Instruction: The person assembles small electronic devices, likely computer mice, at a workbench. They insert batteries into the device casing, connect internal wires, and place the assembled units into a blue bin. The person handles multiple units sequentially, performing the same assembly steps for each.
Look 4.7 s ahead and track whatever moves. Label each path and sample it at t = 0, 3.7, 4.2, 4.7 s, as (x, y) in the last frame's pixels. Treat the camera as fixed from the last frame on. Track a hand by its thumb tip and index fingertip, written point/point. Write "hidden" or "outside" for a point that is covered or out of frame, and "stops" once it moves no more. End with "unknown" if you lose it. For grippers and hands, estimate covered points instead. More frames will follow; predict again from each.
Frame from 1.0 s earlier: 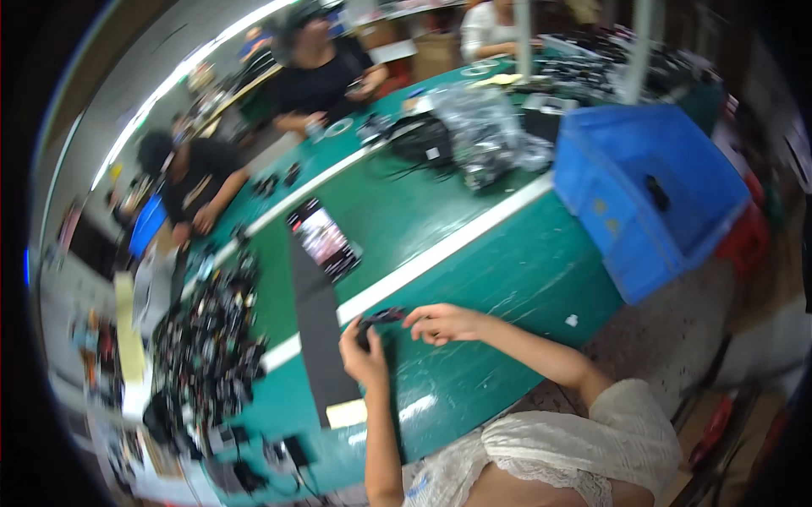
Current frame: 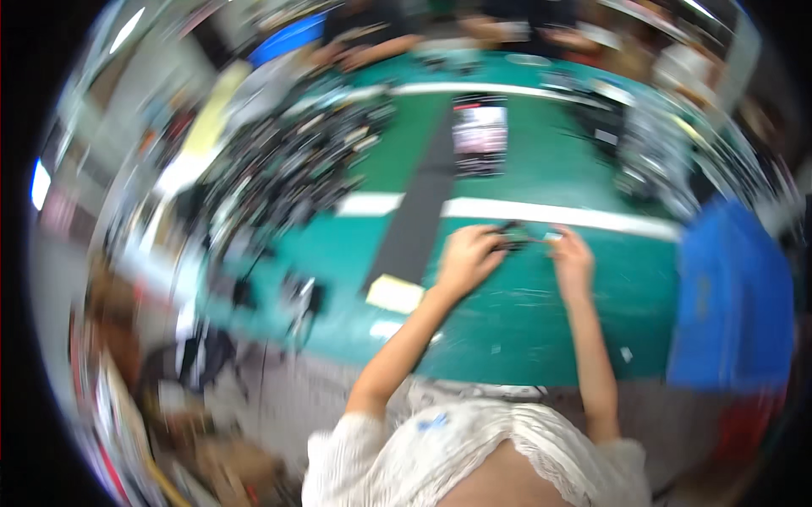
black device casing with circuit board: (510, 237) (493, 241) stops
small silver battery with yellow tape: (553, 237) (527, 248) stops
right hand: (558, 240)/(556, 229) (534, 239)/(532, 238) stops

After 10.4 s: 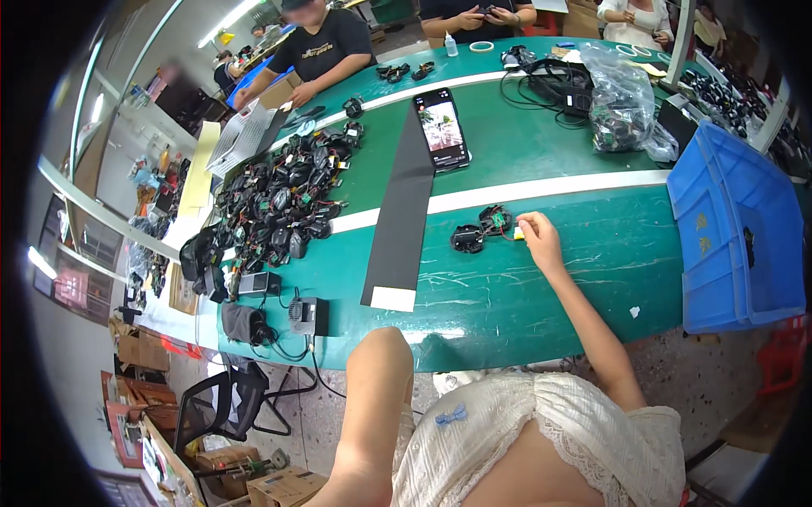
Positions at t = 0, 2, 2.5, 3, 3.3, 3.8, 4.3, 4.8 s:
right hand: (521, 222)/(519, 222) (518, 222)/(517, 220) (519, 222)/(518, 222) (522, 221)/(520, 219) (526, 218)/(524, 217) (507, 230)/(502, 221) (515, 230)/(511, 222) (521, 231)/(518, 223)

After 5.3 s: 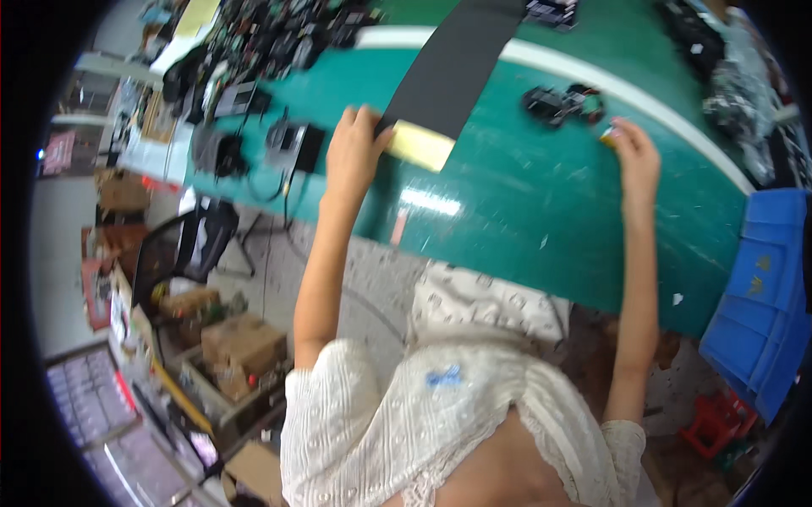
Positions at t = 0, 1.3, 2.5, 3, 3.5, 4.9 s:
small silver battery with yellow tape: (609, 136) hidden hidden hidden hidden (594, 161)
long black foam sheet: (450, 70) (445, 47) (491, 92) (510, 94) (496, 112) (464, 67)
left hand: (390, 131)/(375, 119) (395, 128)/(387, 109) (461, 169)/(459, 149) (494, 187)/(498, 171) (477, 221)/(473, 204) (581, 155)/(592, 134)
right hand: (616, 130)/(614, 120) (586, 91)/(585, 84) (590, 94)/(594, 93) (586, 94)/(596, 92) (589, 82)/(597, 80) (589, 169)/(595, 152)

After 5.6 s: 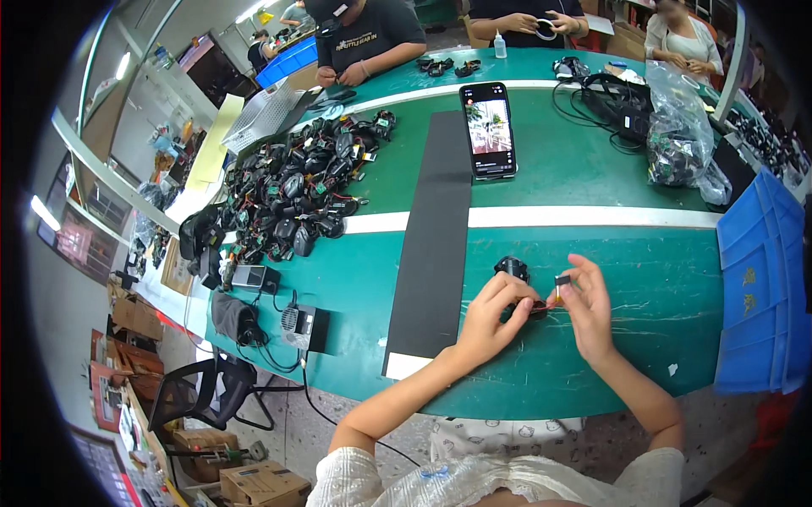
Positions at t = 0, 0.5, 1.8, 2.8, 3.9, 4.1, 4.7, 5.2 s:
black device casing with circuit board: (513, 276) (523, 299) (520, 288) (514, 282) stops
small silver battery with yellow tape: (561, 289) (544, 294) hidden (540, 293) (541, 302) (542, 304) (542, 305) (537, 309)
small black foam strip: (562, 279) (536, 294) hidden (526, 302) (528, 313) stops
left hand: (528, 300)/(530, 297) (510, 283)/(508, 256) (517, 295)/(518, 286) (524, 297)/(525, 290) (526, 307)/(523, 299) (527, 308)/(524, 300) (527, 310)/(524, 303) (524, 311)/(519, 311)
right hand: (564, 287)/(566, 259) (546, 300)/(538, 285) (538, 287)/(536, 282) (542, 304)/(540, 297) (536, 315)/(540, 294) (538, 316)/(540, 297) (539, 316)/(540, 297) (537, 322)/(538, 304)

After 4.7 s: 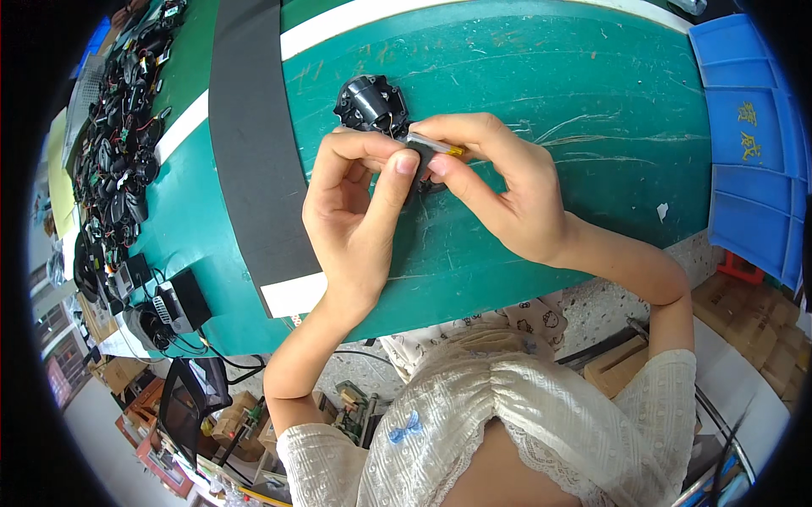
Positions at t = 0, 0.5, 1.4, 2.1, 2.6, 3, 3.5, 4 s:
black device casing with circuit board: (377, 114) (377, 114) (377, 114) (377, 114) (433, 168) (481, 218) hidden hidden
small black foam strip: (420, 165) (414, 163) (423, 138) (409, 145) hidden hidden hidden hidden
left hand: (409, 160)/(398, 151) (408, 160)/(399, 163) (417, 153)/(410, 139) (406, 149)/(410, 128) (378, 120)/(383, 94) (362, 274)/(358, 239) (469, 423)/(449, 410) (595, 462)/(594, 465)
right hand: (436, 164)/(426, 131) (437, 174)/(427, 143) (441, 145)/(440, 123) (430, 156)/(435, 132) (372, 128)/(409, 109) (375, 315)/(407, 276) (497, 443)/(509, 415) (607, 456)/(600, 441)

